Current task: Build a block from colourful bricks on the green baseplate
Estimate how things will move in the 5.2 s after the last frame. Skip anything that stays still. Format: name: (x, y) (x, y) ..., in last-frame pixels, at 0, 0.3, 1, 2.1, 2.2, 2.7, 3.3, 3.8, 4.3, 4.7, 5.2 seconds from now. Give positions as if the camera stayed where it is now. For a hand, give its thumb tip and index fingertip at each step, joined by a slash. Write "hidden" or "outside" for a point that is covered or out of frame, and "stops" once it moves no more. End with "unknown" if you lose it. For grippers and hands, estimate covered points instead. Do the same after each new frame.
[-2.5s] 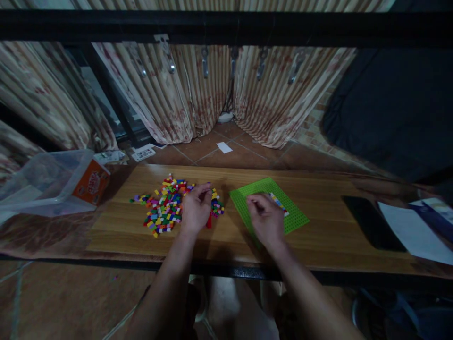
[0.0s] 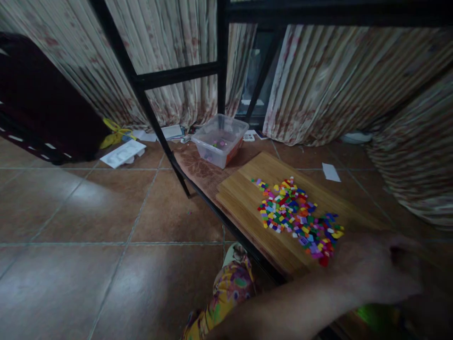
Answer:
purple brick: (258, 182) (258, 182) (258, 182) (424, 243) (437, 257) outside outside hidden hidden hidden (429, 290)

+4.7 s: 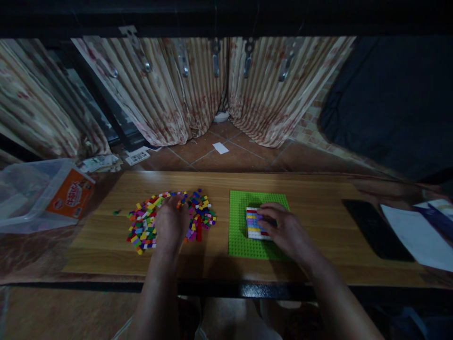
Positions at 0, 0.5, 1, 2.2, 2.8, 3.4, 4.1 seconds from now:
purple brick: hidden (249, 208) hidden (248, 210) (238, 212) stops
left hand: (184, 204)/(183, 197) (237, 213)/(236, 201) (243, 217)/(241, 201) (232, 222)/(230, 205) (162, 215)/(167, 205) (154, 209)/(159, 200) (151, 213)/(153, 201)
right hand: (261, 220)/(255, 215) (252, 210)/(249, 209) (251, 210)/(248, 209) (248, 214)/(247, 209) (237, 215)/(236, 210) stops

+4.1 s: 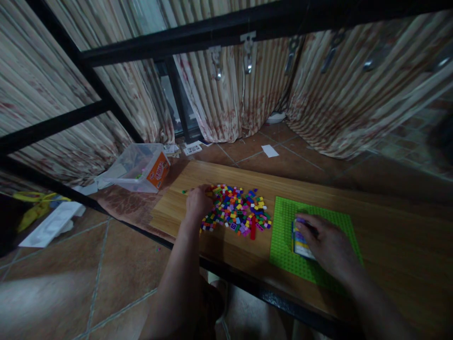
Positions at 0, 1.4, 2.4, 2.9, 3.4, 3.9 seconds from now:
yellow brick: hidden (298, 217) (320, 220) (309, 219) stops
orange brick: hidden (285, 212) (271, 206) stops
left hand: (210, 198)/(211, 188) (305, 224)/(296, 225) (286, 211)/(278, 216) (284, 213)/(278, 218) stops
right hand: (299, 224)/(294, 218) (302, 219)/(297, 216) (323, 223)/(317, 221) (314, 220)/(307, 218) (309, 223)/(310, 225) (311, 229)/(307, 219)

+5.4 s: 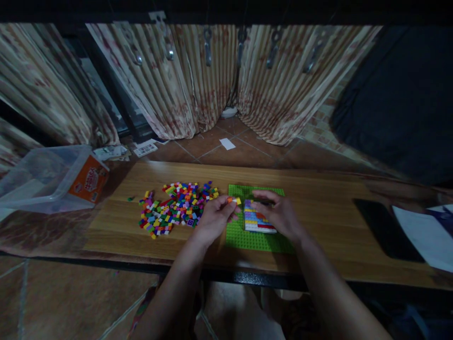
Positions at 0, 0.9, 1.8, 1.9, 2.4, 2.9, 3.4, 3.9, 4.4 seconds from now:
second yellow brick: (238, 201) (260, 199) (253, 202) stops
right hand: (251, 204)/(251, 195) (261, 201)/(256, 194) (256, 204)/(254, 204) (256, 205)/(254, 204) (261, 207)/(252, 202) (256, 206)/(252, 203) (255, 206)/(250, 205) (255, 202)/(253, 195) (232, 206)/(229, 200)

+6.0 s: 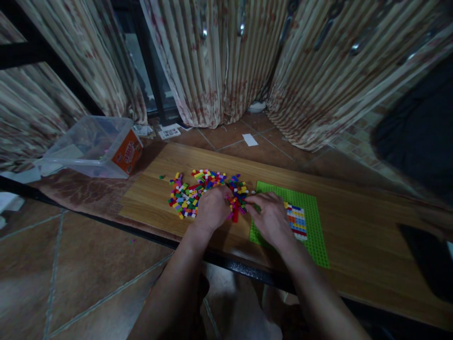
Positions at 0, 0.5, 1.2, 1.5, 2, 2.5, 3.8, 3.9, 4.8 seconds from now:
magenta brick: (243, 211) (242, 210) (276, 198) (289, 201) (294, 202) (291, 203) stops
left hand: (224, 202)/(232, 196) (227, 198)/(234, 195) (279, 203)/(278, 200) (288, 200)/(285, 200) (273, 200)/(275, 193) (283, 208)/(292, 200) (213, 171)/(216, 166) (205, 176)/(209, 173) (208, 186)/(213, 192)
right hand: (247, 205)/(244, 204) (241, 212)/(238, 212) (278, 203)/(276, 202) (293, 202)/(287, 202) (299, 203)/(293, 205) (295, 203)/(290, 205) (317, 197)/(311, 197) (312, 197)/(307, 197) (227, 221)/(229, 214)

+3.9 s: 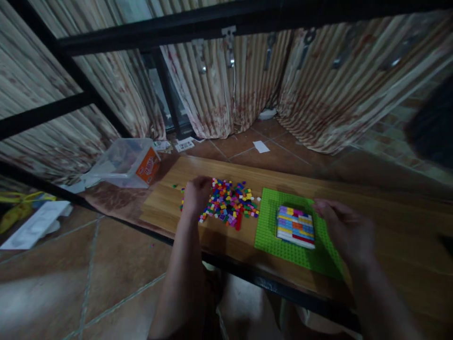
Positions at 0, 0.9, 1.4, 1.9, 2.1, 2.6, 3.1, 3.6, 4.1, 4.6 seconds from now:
second magenta brick: hidden (233, 222) (265, 204) (312, 206) (306, 212) (301, 213) hidden hidden hidden hidden
left hand: (212, 184)/(216, 182) (215, 194)/(220, 198) (219, 193)/(224, 196) (229, 193)/(232, 194) (237, 194)/(241, 195) (245, 198)/(249, 199) (242, 198)/(246, 197) (239, 198)/(243, 198) (236, 197)/(240, 198) (235, 197)/(239, 200)
right hand: (318, 203)/(315, 203) (233, 226)/(235, 220) (263, 209)/(265, 205) (312, 209)/(311, 205) (310, 213)/(306, 212) (301, 213)/(297, 214) (301, 205)/(297, 204) (294, 206)/(290, 210) (305, 204)/(295, 208) (299, 207)/(294, 216)

